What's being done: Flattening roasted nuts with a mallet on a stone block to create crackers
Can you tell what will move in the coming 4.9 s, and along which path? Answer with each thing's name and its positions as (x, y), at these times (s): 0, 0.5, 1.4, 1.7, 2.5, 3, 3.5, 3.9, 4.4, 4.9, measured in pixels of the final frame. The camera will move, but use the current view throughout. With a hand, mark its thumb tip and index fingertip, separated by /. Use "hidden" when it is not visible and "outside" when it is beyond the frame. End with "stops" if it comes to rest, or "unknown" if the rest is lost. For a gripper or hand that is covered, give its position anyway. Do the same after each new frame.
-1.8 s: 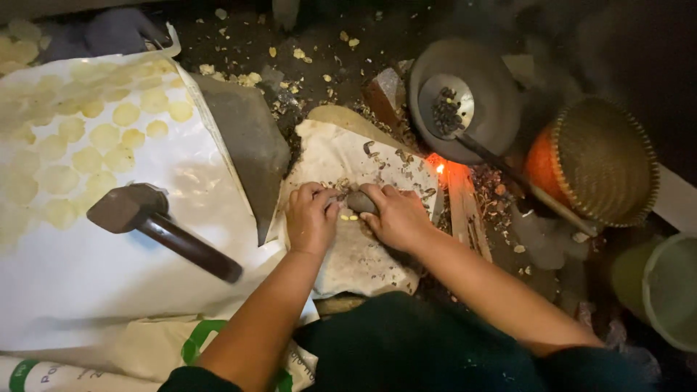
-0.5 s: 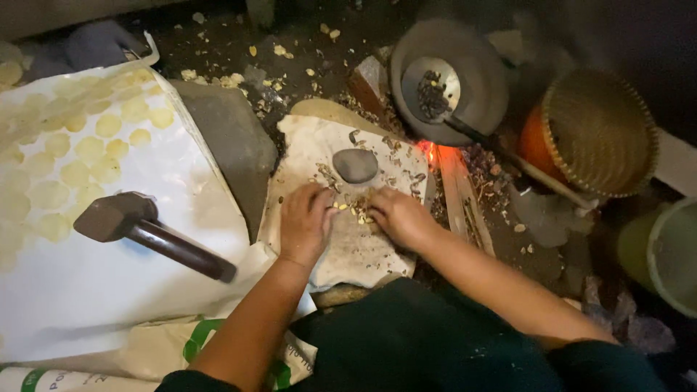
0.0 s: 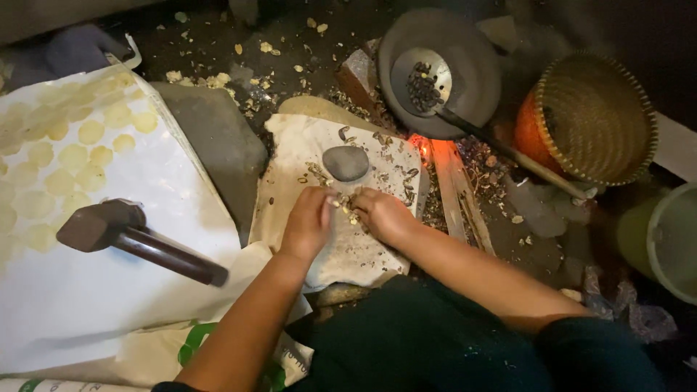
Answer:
handful of yellow shelled nut kernels: (348, 213) (348, 213) (348, 213) (348, 213) (333, 211) (324, 209) (312, 200) (310, 192) (314, 213) (135, 135)
left hand: (327, 199)/(333, 197) (316, 191)/(323, 185) (320, 187)/(326, 183) (323, 186)/(325, 181) (333, 200)/(332, 198) (322, 187)/(334, 190) (305, 180)/(316, 181) (297, 170)/(308, 168) (307, 193)/(314, 191) (104, 76)/(144, 116)
right hand: (360, 215)/(355, 210) (358, 229)/(353, 220) (354, 203)/(357, 200) (368, 198)/(362, 192) (352, 220)/(350, 210) (358, 202)/(350, 193) (412, 111)/(420, 104) (360, 192)/(360, 187) (348, 212)/(350, 199) (301, 229)/(296, 217)

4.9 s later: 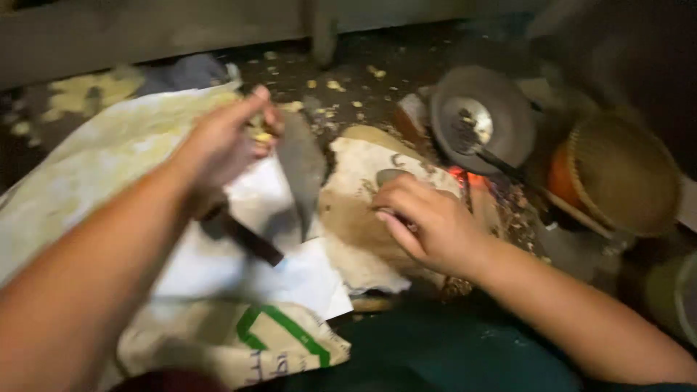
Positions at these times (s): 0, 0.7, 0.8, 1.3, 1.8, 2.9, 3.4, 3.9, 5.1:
dark brown mallet: (234, 231) (241, 209) (251, 206) (222, 137) (212, 149) (206, 143) (196, 175) (189, 165) (181, 211)
handful of yellow shelled nut kernels: (261, 135) (196, 188) (189, 194) (156, 220) (156, 220) (156, 220) hidden hidden hidden
left hand: (255, 91)/(269, 123) (189, 210)/(181, 199) (185, 209)/(179, 200) (218, 178)/(209, 152) (163, 213)/(158, 203) (205, 198)/(192, 170) (158, 214)/(150, 210) (143, 220)/(135, 215) (136, 232)/(129, 225)
right hand: (379, 217)/(375, 208) (252, 230)/(270, 216) (260, 228)/(279, 218) (225, 162)/(249, 162) (228, 171)/(253, 161) (219, 172)/(233, 187) (216, 194)/(237, 180) (209, 184)/(230, 172) (203, 223)/(222, 207)

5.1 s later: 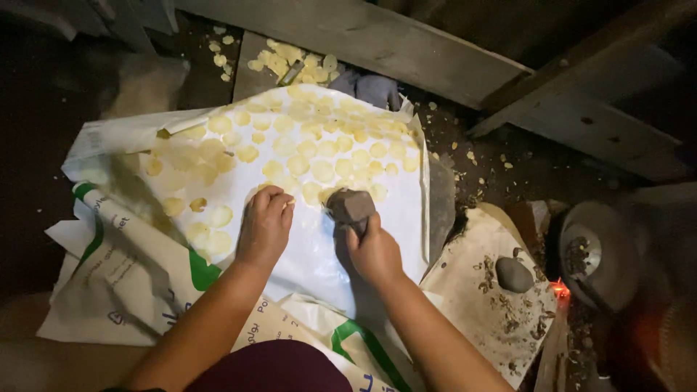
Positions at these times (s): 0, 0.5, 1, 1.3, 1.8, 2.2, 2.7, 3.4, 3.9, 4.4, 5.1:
dark brown mallet: (353, 211) (364, 219) (361, 199) (337, 196) (365, 187) (323, 222) (320, 207) (296, 192) (288, 194) (323, 207) (327, 216)
long-handled perforated metal ladle: (597, 299) (597, 299) (597, 299) (597, 299) (597, 299) (597, 299) (597, 299) (597, 299) (597, 299) (597, 299) (626, 311)
left hand: (293, 206)/(292, 198) (318, 212)/(314, 214) (298, 210)/(291, 199) (282, 210)/(283, 203) (310, 219)/(305, 213) (278, 209)/(276, 204) (273, 215)/(280, 206) (249, 198)/(242, 175) (244, 200)/(241, 177) (244, 208)/(221, 178) (287, 210)/(295, 189)
right hand: (351, 227)/(370, 221) (355, 242)/(369, 239) (348, 228)/(368, 223) (338, 223)/(356, 219) (353, 219)/(377, 230) (325, 242)/(343, 229) (319, 228)/(339, 218) (301, 224)/(321, 215) (293, 221)/(311, 207) (323, 231)/(341, 222) (633, 345)/(641, 347)

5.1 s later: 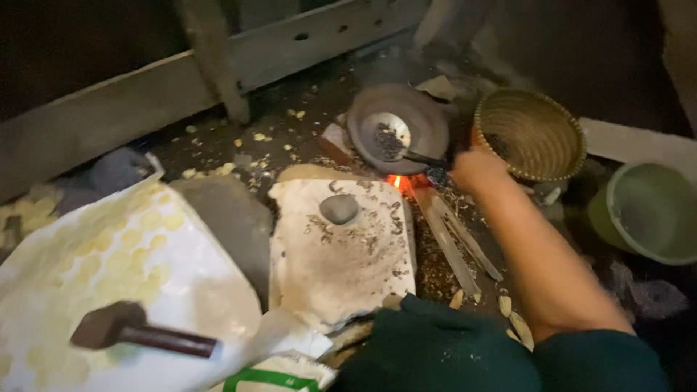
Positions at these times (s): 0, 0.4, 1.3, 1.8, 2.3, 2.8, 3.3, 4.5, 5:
rounded grey stone: (339, 209) (339, 209) (339, 209) (339, 209) (338, 206) (340, 211) (390, 227) (368, 236) (362, 237)
handful of dark roasted nuts: hidden hidden (384, 135) (380, 143) (352, 235) (351, 255) hidden (338, 251) (336, 254)
left hand: (111, 343)/(101, 321) (284, 276)/(302, 237) (381, 287)/(389, 259) (365, 249)/(365, 220) (324, 228)/(340, 221) (357, 254)/(354, 246) (364, 263)/(360, 259) (345, 255)/(340, 242) (348, 248)/(346, 242)
right hand: (455, 176)/(465, 170) (484, 189)/(481, 182) (388, 145)/(400, 135) (383, 150)/(383, 142) (356, 206)/(349, 203) (363, 227)/(353, 209) (388, 232)/(389, 210) (370, 247)/(368, 226) (367, 247)/(362, 226)

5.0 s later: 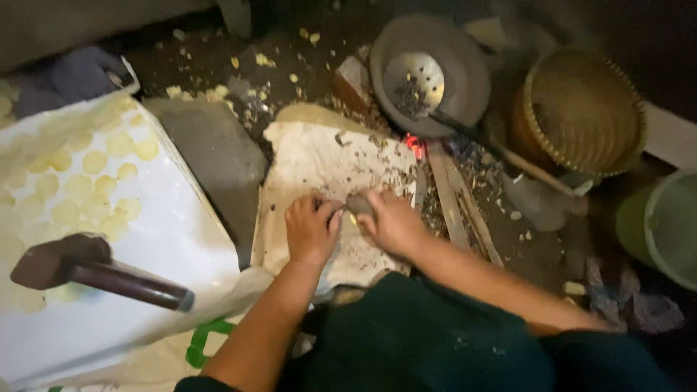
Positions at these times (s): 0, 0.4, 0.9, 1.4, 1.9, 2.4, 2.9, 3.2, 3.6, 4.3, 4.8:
rounded grey stone: (360, 205) (346, 214) (360, 203) (344, 213) (352, 203) (342, 205) (354, 213) (338, 210) (348, 195) (348, 200) (350, 207)
handful of dark roasted nuts: (327, 220) (325, 222) (330, 214) (321, 225) (321, 216) (323, 213) stops
left hand: (342, 216)/(342, 209) (337, 226)/(328, 206) (334, 218)/(331, 212) (331, 223)/(323, 205) (326, 217)/(323, 210) (327, 221)/(321, 201) (332, 214)/(328, 207) (331, 221)/(321, 201) (324, 214)/(323, 205) (319, 216)/(320, 201) (333, 210)/(327, 204)
right hand: (363, 220)/(363, 194) (353, 224)/(347, 197) (358, 212)/(361, 190) (350, 222)/(342, 196) (356, 217)/(355, 193) (351, 221)/(345, 193) (355, 224)/(354, 198) (345, 223)/(341, 198) (350, 213)/(354, 191) (352, 217)/(351, 192) (355, 221)/(352, 196)

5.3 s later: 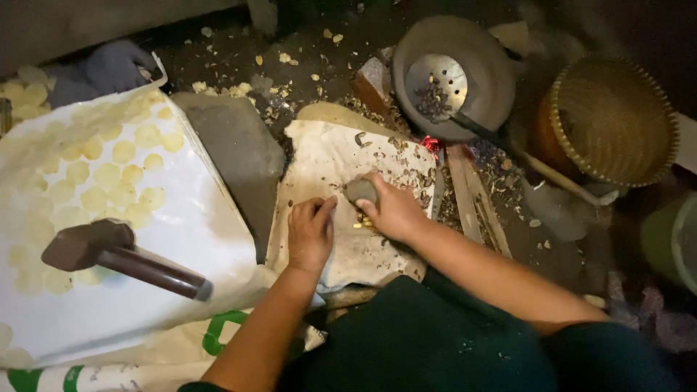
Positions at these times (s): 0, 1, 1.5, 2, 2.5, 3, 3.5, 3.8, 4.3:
rounded grey stone: (362, 192) (358, 190) (353, 189) (350, 192) (378, 175) stops
left hand: (332, 221)/(337, 206) (326, 219)/(324, 209) (336, 209)/(326, 193) (338, 221)/(316, 195) (332, 224)/(317, 198) (331, 222)/(321, 197) (331, 222)/(324, 198) (336, 220)/(333, 200) (334, 213)/(344, 200)
right hand: (363, 208)/(363, 182) (358, 203)/(362, 179) (357, 207)/(358, 180) (352, 206)/(354, 183) (383, 201)/(373, 173) (389, 227)/(386, 220) (398, 228)/(383, 223) (375, 232)/(370, 222) (381, 224)/(376, 219)

